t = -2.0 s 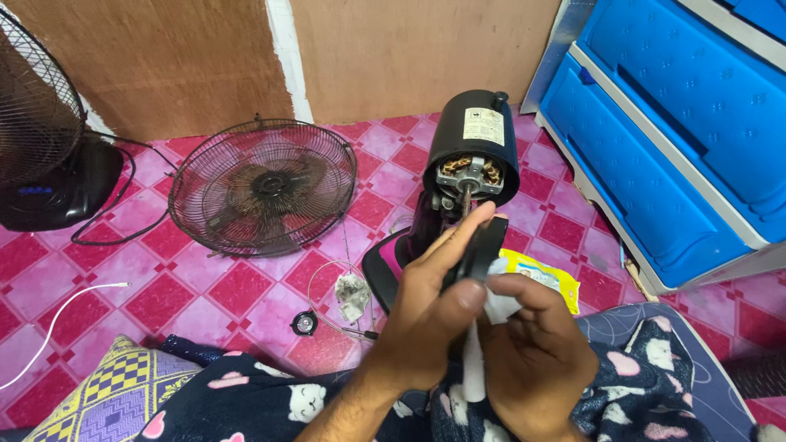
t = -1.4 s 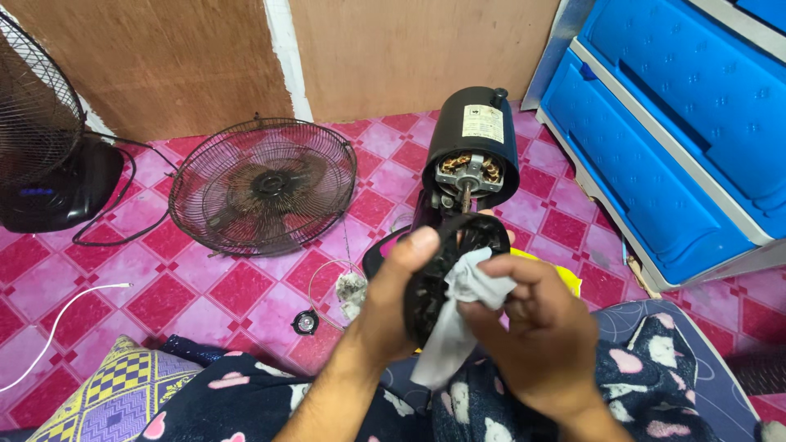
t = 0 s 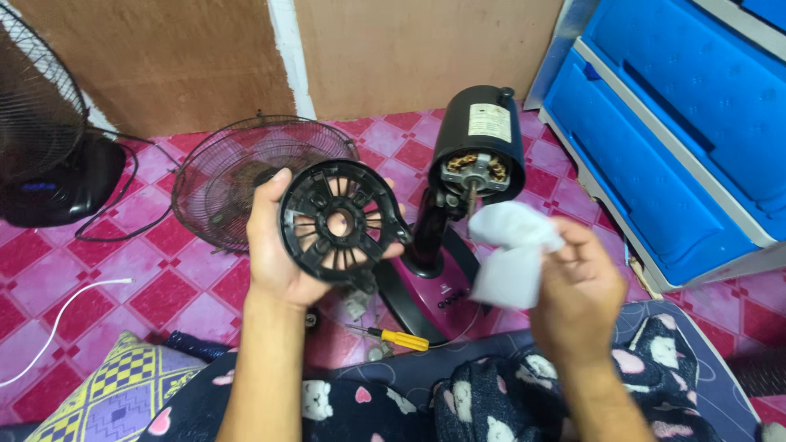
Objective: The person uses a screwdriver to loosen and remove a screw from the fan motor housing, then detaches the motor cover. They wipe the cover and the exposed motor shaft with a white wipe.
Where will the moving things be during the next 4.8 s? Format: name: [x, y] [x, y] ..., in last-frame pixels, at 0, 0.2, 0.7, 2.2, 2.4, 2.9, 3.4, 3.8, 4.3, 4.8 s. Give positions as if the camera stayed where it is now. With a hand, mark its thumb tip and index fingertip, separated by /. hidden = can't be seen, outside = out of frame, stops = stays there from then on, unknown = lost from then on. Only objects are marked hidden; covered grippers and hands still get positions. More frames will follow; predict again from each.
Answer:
round black plastic motor cover: [339, 223] [319, 222] [329, 277] [315, 284] stops
white wipe: [511, 249] [545, 239] [553, 227] [503, 180] [502, 175] [496, 172] [502, 177] [525, 213] [540, 219] [528, 195]
left hand: [281, 168]/[367, 173] [268, 188]/[327, 188] [298, 267]/[305, 264] [480, 228]/[493, 249] [479, 231]/[491, 255] [479, 226]/[491, 245] [482, 229]/[489, 256] [477, 227]/[475, 252] [458, 218]/[464, 243] [478, 230]/[481, 251]
right hand: [543, 252]/[547, 224] [580, 236]/[581, 210] [588, 220]/[587, 199] [495, 199]/[510, 175] [489, 196]/[504, 172] [490, 180]/[492, 162] [502, 187]/[502, 171] [542, 206]/[557, 187] [564, 208]/[550, 182] [541, 195]/[549, 176]

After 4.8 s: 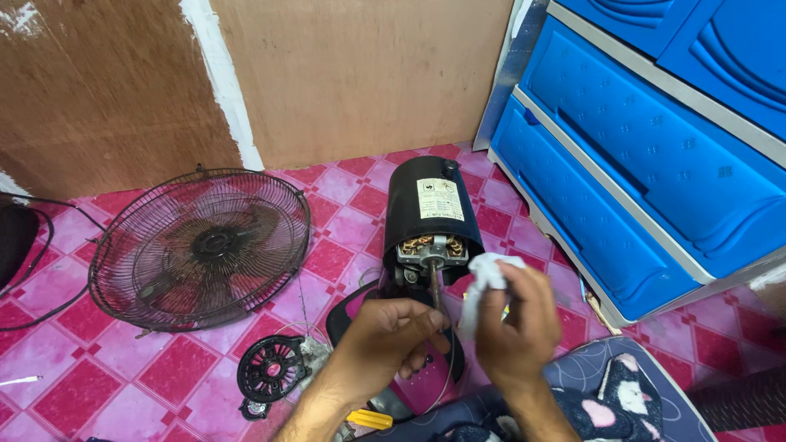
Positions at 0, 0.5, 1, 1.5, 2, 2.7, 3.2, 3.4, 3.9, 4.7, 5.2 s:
white wipe: [484, 280] [453, 263] [452, 259] [463, 258] [472, 272] [485, 347] [410, 348] [402, 323] [400, 355] [409, 336] [436, 326]
left hand: [437, 320]/[442, 339] [442, 320]/[441, 342] [437, 318]/[448, 332] [435, 317]/[446, 331] [435, 319]/[442, 334] [424, 308]/[439, 297] [393, 321]/[409, 318] [359, 293]/[379, 295] [402, 337]/[423, 332] [351, 316]/[405, 275] [369, 289]/[425, 294]
right hand: [496, 279]/[502, 261] [451, 275]/[454, 256] [449, 274]/[452, 251] [465, 287]/[459, 257] [481, 279]/[475, 262] [516, 323]/[482, 274] [459, 329]/[453, 306] [466, 313]/[460, 300] [444, 382]/[423, 329] [443, 328]/[429, 306] [482, 296]/[466, 283]

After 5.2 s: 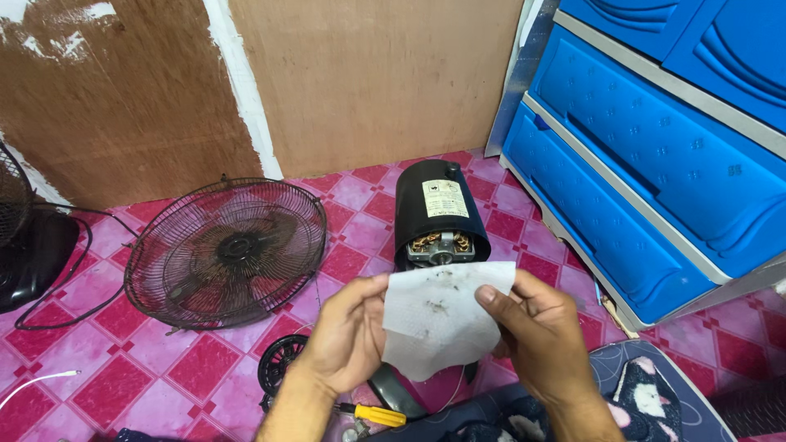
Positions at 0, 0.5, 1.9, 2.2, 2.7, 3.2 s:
white wipe: [442, 317] [386, 288] [418, 268] [415, 273] [411, 283] [417, 268]
left hand: [379, 281]/[431, 287] [374, 326]/[390, 280] [420, 295]/[416, 293] [417, 283]/[426, 270] [418, 295]/[421, 280] [425, 276]/[428, 270]
right hand: [485, 288]/[471, 277] [469, 296]/[453, 296] [441, 318]/[460, 325] [440, 319]/[458, 324] [443, 316]/[455, 316] [443, 317]/[458, 322]

